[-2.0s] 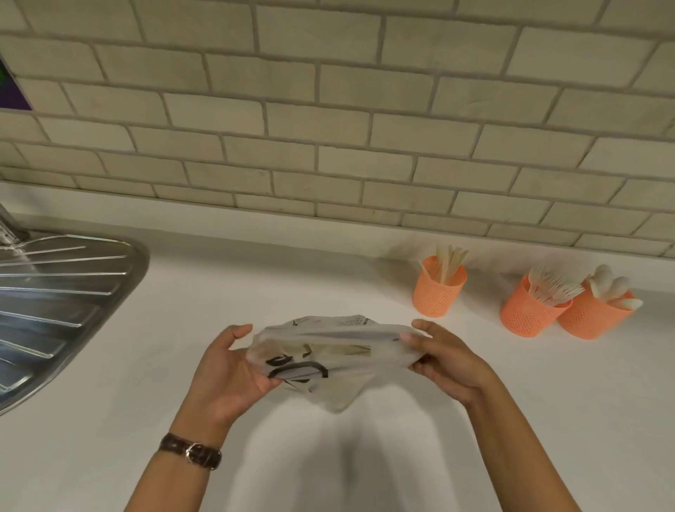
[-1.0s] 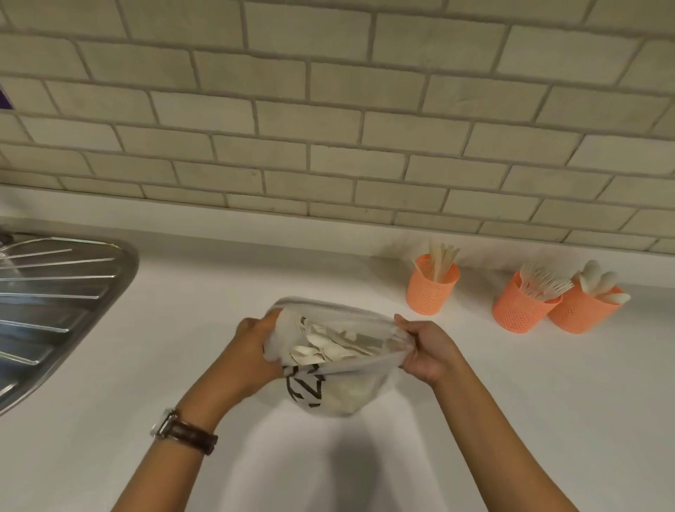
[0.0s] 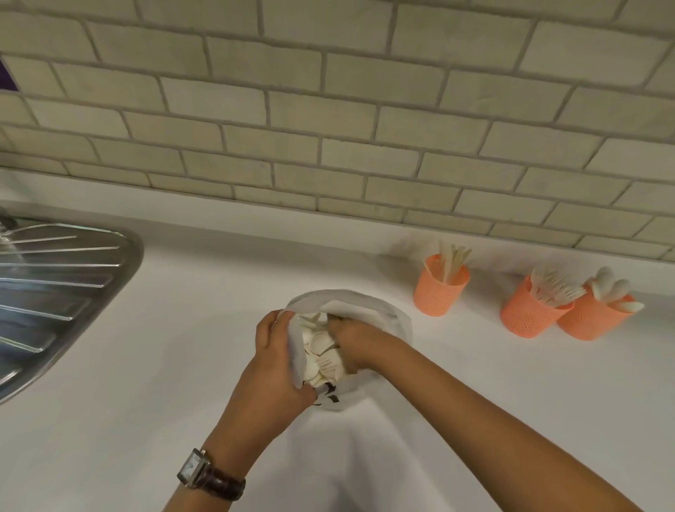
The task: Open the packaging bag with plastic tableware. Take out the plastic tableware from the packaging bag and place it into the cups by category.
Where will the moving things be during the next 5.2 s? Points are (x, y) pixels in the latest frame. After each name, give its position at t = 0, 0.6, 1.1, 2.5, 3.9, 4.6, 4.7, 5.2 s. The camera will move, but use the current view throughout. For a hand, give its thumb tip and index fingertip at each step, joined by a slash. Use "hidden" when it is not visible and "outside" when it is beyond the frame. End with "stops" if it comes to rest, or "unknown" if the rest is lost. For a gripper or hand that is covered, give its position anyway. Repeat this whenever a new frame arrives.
translucent plastic bag: (343, 346) (338, 344) (317, 340) (338, 351) stops
bunch of white plastic cutlery: (322, 354) (321, 345) (320, 311) outside outside outside outside outside
white plastic fork: hidden hidden hidden hidden hidden outside outside (614, 280)
left hand: (319, 382)/(296, 309) (318, 370)/(293, 303) (288, 360)/(263, 294) outside (614, 305)/(613, 295) outside outside (610, 280)/(613, 284)
right hand: (346, 367)/(329, 329) (336, 358)/(329, 343) (350, 320)/(337, 314) (646, 382)/(645, 388) outside outside/(674, 356) outside/(669, 359) outside

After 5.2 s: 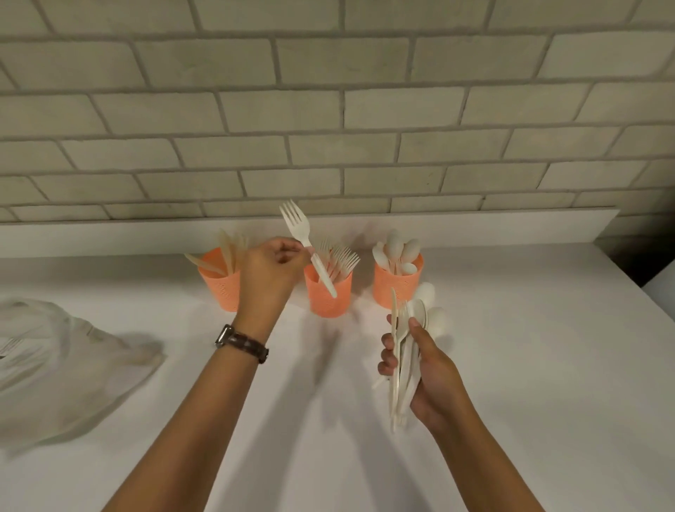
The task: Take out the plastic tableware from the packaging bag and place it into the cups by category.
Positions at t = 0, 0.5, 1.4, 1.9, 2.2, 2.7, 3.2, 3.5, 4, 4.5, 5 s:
bunch of white plastic cutlery: (408, 350) (408, 345) (414, 340) (410, 348) (408, 343) (398, 357) (454, 332) (459, 331) (430, 333) (348, 329) (310, 323)
stack of white plastic spoons: hidden hidden hidden hidden hidden (388, 335) (402, 241) (389, 221) hidden hidden hidden
white plastic knife: hidden hidden hidden hidden hidden hidden hidden hidden (416, 328) (249, 263) hidden
left hand: (310, 248)/(304, 253) (357, 281)/(353, 280) (338, 245)/(335, 242) (327, 263)/(307, 241) (388, 314)/(381, 309) (393, 332)/(395, 307) (382, 218)/(378, 208) (382, 200)/(376, 195) (399, 296)/(399, 300) (225, 249)/(228, 252) (202, 252)/(196, 243)
right hand: (405, 319)/(385, 318) (404, 315)/(385, 315) (406, 315)/(397, 314) (399, 320)/(387, 320) (380, 340)/(381, 324) (368, 356)/(362, 341) (432, 320)/(417, 313) (442, 317)/(427, 306) (416, 323)/(395, 326) (333, 321)/(313, 335) (293, 323)/(272, 326)

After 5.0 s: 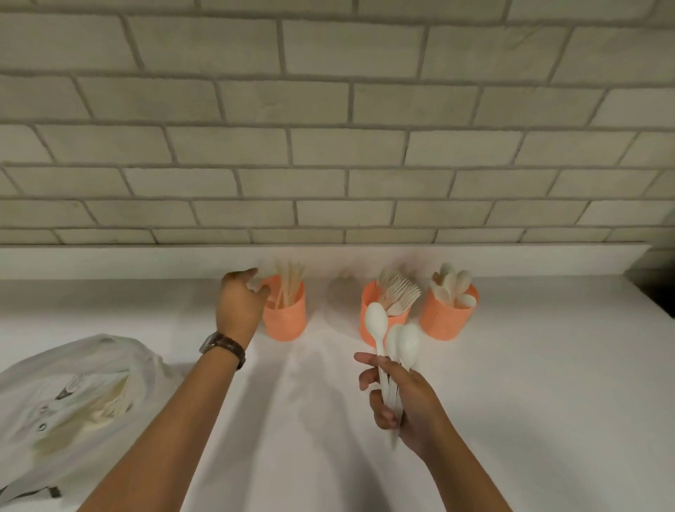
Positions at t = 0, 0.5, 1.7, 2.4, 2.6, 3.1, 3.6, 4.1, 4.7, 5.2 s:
translucent plastic bag: (79, 412) (79, 412) (79, 412) (79, 412) (79, 412) (33, 432) (94, 410) (130, 400) (158, 402) (158, 402)
bunch of white plastic cutlery: (392, 361) (409, 380) (473, 268) hidden hidden hidden hidden hidden hidden hidden
bunch of white plastic cutlery: hidden hidden hidden hidden hidden (93, 444) (62, 423) (95, 347) (136, 380) (313, 434)
left hand: (269, 284)/(260, 274) (371, 347)/(376, 333) (372, 354)/(382, 344) (64, 393)/(73, 387) outside outside outside outside/(2, 374) outside (272, 387)/(275, 392)
right hand: (375, 361)/(353, 363) (394, 368)/(374, 375) (454, 270)/(465, 258) (245, 344)/(237, 344) (123, 385)/(108, 381) (95, 454)/(97, 430) (60, 440)/(64, 414) (68, 337)/(92, 322) (136, 310)/(169, 299) (310, 353)/(314, 366)

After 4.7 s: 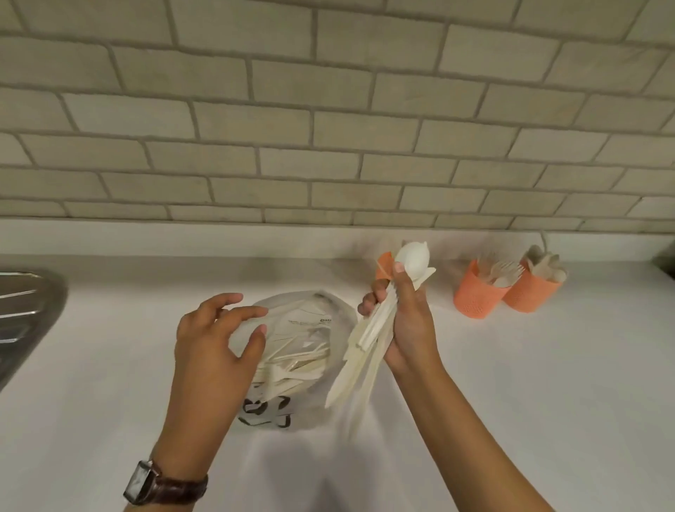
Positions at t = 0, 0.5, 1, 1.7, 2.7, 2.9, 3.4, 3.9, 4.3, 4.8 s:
bunch of white plastic cutlery: (382, 322) (541, 360) (655, 357) (661, 335) (674, 342) outside (665, 359) (674, 357) (670, 348) (645, 339)
stack of white plastic spoons: hidden hidden hidden hidden (639, 311) (648, 308) (589, 216) (553, 257) hidden hidden
left hand: (262, 329)/(270, 312) (504, 324)/(516, 326) (639, 318)/(640, 333) (634, 304)/(637, 317) (649, 299)/(636, 288) (658, 294)/(644, 288) (601, 204)/(585, 190) (565, 260)/(550, 233) (665, 321)/(652, 317) (649, 354)/(628, 339)
right hand: (393, 262)/(392, 257) (533, 297)/(519, 311) (615, 323)/(623, 324) (627, 313)/(634, 296) (644, 300)/(631, 296) (652, 292)/(651, 295) (647, 304)/(641, 313) (655, 302)/(648, 312) outside/(659, 300) (650, 283)/(629, 297)

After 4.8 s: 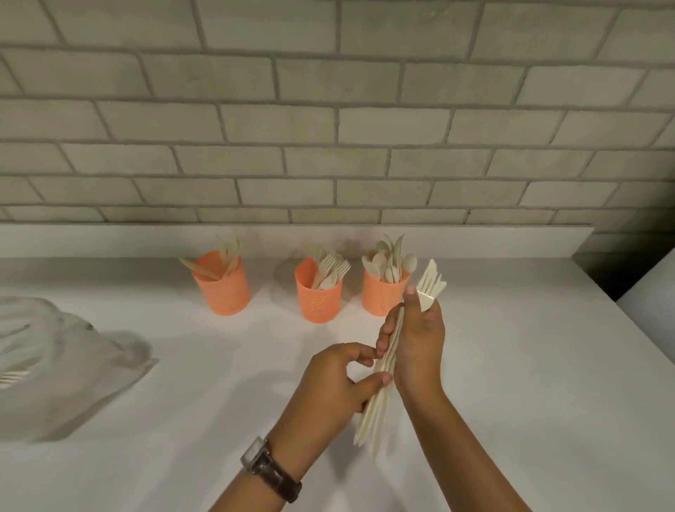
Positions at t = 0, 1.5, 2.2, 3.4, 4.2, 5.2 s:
bunch of white plastic cutlery: (395, 354) (264, 346) (260, 347) (242, 353) (265, 351) (307, 284)
white plastic knife: hidden hidden hidden (213, 322) (203, 254) hidden
white plastic fork: hidden hidden hidden (243, 346) (265, 341) (299, 272)
left hand: (390, 372)/(381, 353) (220, 321)/(211, 321) (167, 273)/(162, 265) (212, 305)/(214, 306) (201, 257)/(199, 243) (237, 279)/(239, 266)
right hand: (413, 285)/(397, 302) (291, 296)/(274, 304) (269, 303)/(244, 318) (244, 311)/(226, 327) (271, 324)/(246, 320) (298, 261)/(292, 262)

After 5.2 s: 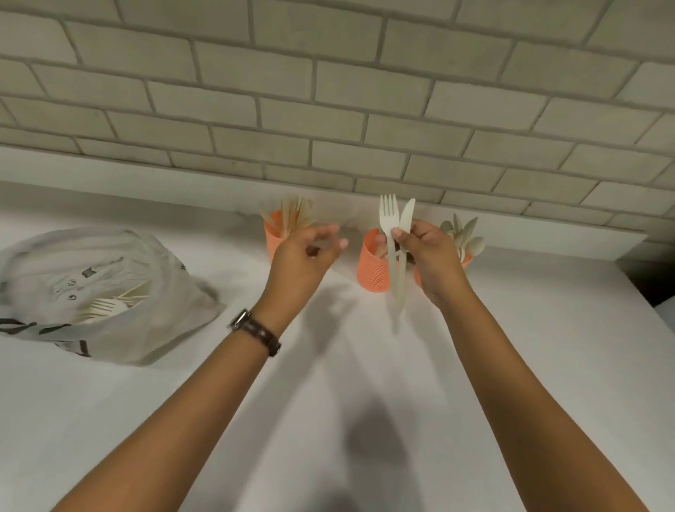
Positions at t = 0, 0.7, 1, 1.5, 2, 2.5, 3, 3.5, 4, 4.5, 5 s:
translucent plastic bag: (105, 296) (105, 296) (105, 296) (105, 296) (128, 301) (160, 304) (175, 299) (187, 309) (139, 317) stops
bunch of white plastic cutlery: (398, 253) (489, 233) (400, 198) (294, 209) hidden hidden hidden hidden hidden hidden hidden
white plastic fork: (391, 241) (376, 226) hidden hidden hidden hidden hidden hidden hidden hidden hidden
bunch of white plastic cutlery: (114, 306) (114, 306) (114, 306) (114, 306) (114, 306) (114, 319) (82, 296) (126, 208) (260, 303) (412, 358) (464, 363)
left hand: (344, 240)/(342, 228) (377, 202)/(377, 202) (347, 232)/(348, 215) (93, 205)/(100, 196) (12, 291)/(16, 265) outside/(19, 249) outside/(10, 238) outside/(12, 239) (113, 272)/(125, 259) (413, 346)/(411, 342) (458, 334)/(466, 334)
right hand: (394, 230)/(384, 231) (486, 216)/(474, 225) (398, 184)/(397, 183) (283, 213)/(299, 196) (58, 284)/(64, 272) (125, 321)/(124, 306) (85, 300)/(82, 284) (120, 172)/(133, 172) (281, 268)/(279, 263) (427, 318)/(412, 314) (465, 325)/(455, 318)

